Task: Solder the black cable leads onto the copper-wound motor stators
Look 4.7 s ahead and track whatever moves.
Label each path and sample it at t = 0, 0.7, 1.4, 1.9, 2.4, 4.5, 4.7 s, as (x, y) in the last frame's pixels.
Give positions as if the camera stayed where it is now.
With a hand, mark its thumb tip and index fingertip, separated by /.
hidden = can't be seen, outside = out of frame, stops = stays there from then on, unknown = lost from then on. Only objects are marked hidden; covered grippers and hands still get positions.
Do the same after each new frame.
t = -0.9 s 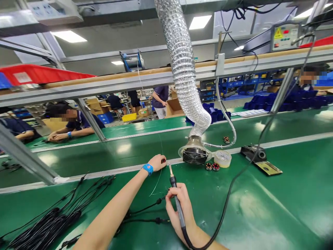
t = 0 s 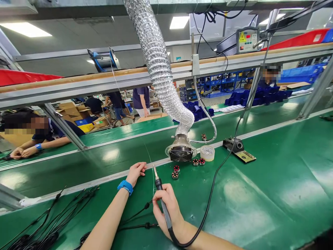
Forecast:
soldering iron with grey grip: (162, 200) (163, 200) (163, 199) (163, 199) (163, 199) (163, 191) (163, 195)
left hand: (148, 163)/(148, 165) (149, 165)/(149, 167) (148, 164)/(148, 167) (148, 164)/(148, 167) (149, 164)/(149, 167) (162, 152)/(164, 150) (159, 162)/(161, 160)
right hand: (160, 204)/(154, 201) (160, 202)/(154, 202) (160, 200)/(155, 200) (160, 202)/(155, 201) (160, 201)/(155, 201) (160, 196)/(157, 200) (158, 198)/(156, 200)

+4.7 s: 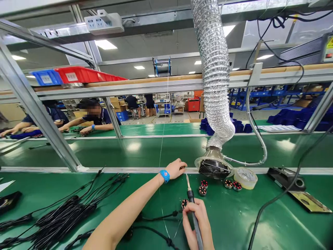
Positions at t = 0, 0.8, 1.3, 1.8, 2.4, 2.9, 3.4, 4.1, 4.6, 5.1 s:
soldering iron with grey grip: (193, 210) (195, 218) (195, 215) (197, 217) (198, 217) (197, 218) stops
thin silver solder wire: (160, 191) (160, 191) (165, 179) (165, 181) (170, 182) (176, 186) (183, 186) (179, 183) (156, 175) (171, 181)
left hand: (185, 169)/(187, 167) (140, 162)/(142, 161) (170, 216)/(168, 216) (163, 226)/(160, 222) (169, 214)/(165, 216) (177, 233)/(175, 236) (171, 228)/(173, 233) (168, 214)/(169, 212) (166, 199)/(170, 203) (180, 213)/(180, 218)

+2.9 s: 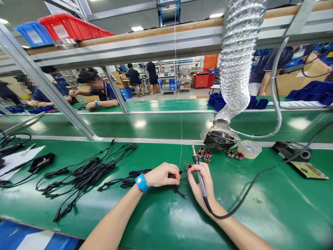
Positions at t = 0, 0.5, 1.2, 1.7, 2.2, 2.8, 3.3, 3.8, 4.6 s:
soldering iron with grey grip: (199, 175) (199, 175) (199, 176) (198, 176) (197, 176) (196, 175) (196, 174) (195, 172) (202, 166)
thin silver solder wire: (181, 153) (187, 153) (184, 151) (163, 143) (177, 149) (177, 152) (170, 152) (172, 151) (171, 146)
left hand: (182, 184)/(180, 186) (176, 181)/(178, 184) (174, 172)/(175, 171) (173, 161)/(176, 164) (185, 171)/(185, 175) (186, 176)/(185, 179) (186, 173)/(184, 176) (184, 171)/(182, 176) (182, 162)/(181, 165)
right hand: (192, 172)/(191, 173) (192, 172)/(191, 172) (191, 174)/(190, 174) (191, 173)/(190, 173) (190, 173)/(189, 173) (189, 174)/(187, 172) (190, 172)/(188, 169) (188, 172)/(186, 168) (196, 163)/(192, 158)

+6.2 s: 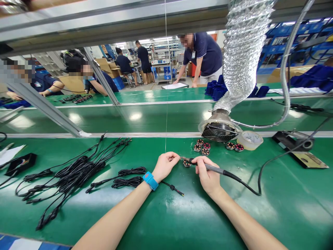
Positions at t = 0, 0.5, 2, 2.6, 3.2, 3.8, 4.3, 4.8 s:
soldering iron with grey grip: (207, 167) (208, 166) (187, 156) (188, 160) (191, 159) (211, 162) stops
right hand: (199, 159)/(193, 163) (200, 158)/(193, 162) (182, 156)/(180, 146) (184, 157)/(179, 152) (186, 157)/(182, 151) (203, 153)/(195, 162) stops

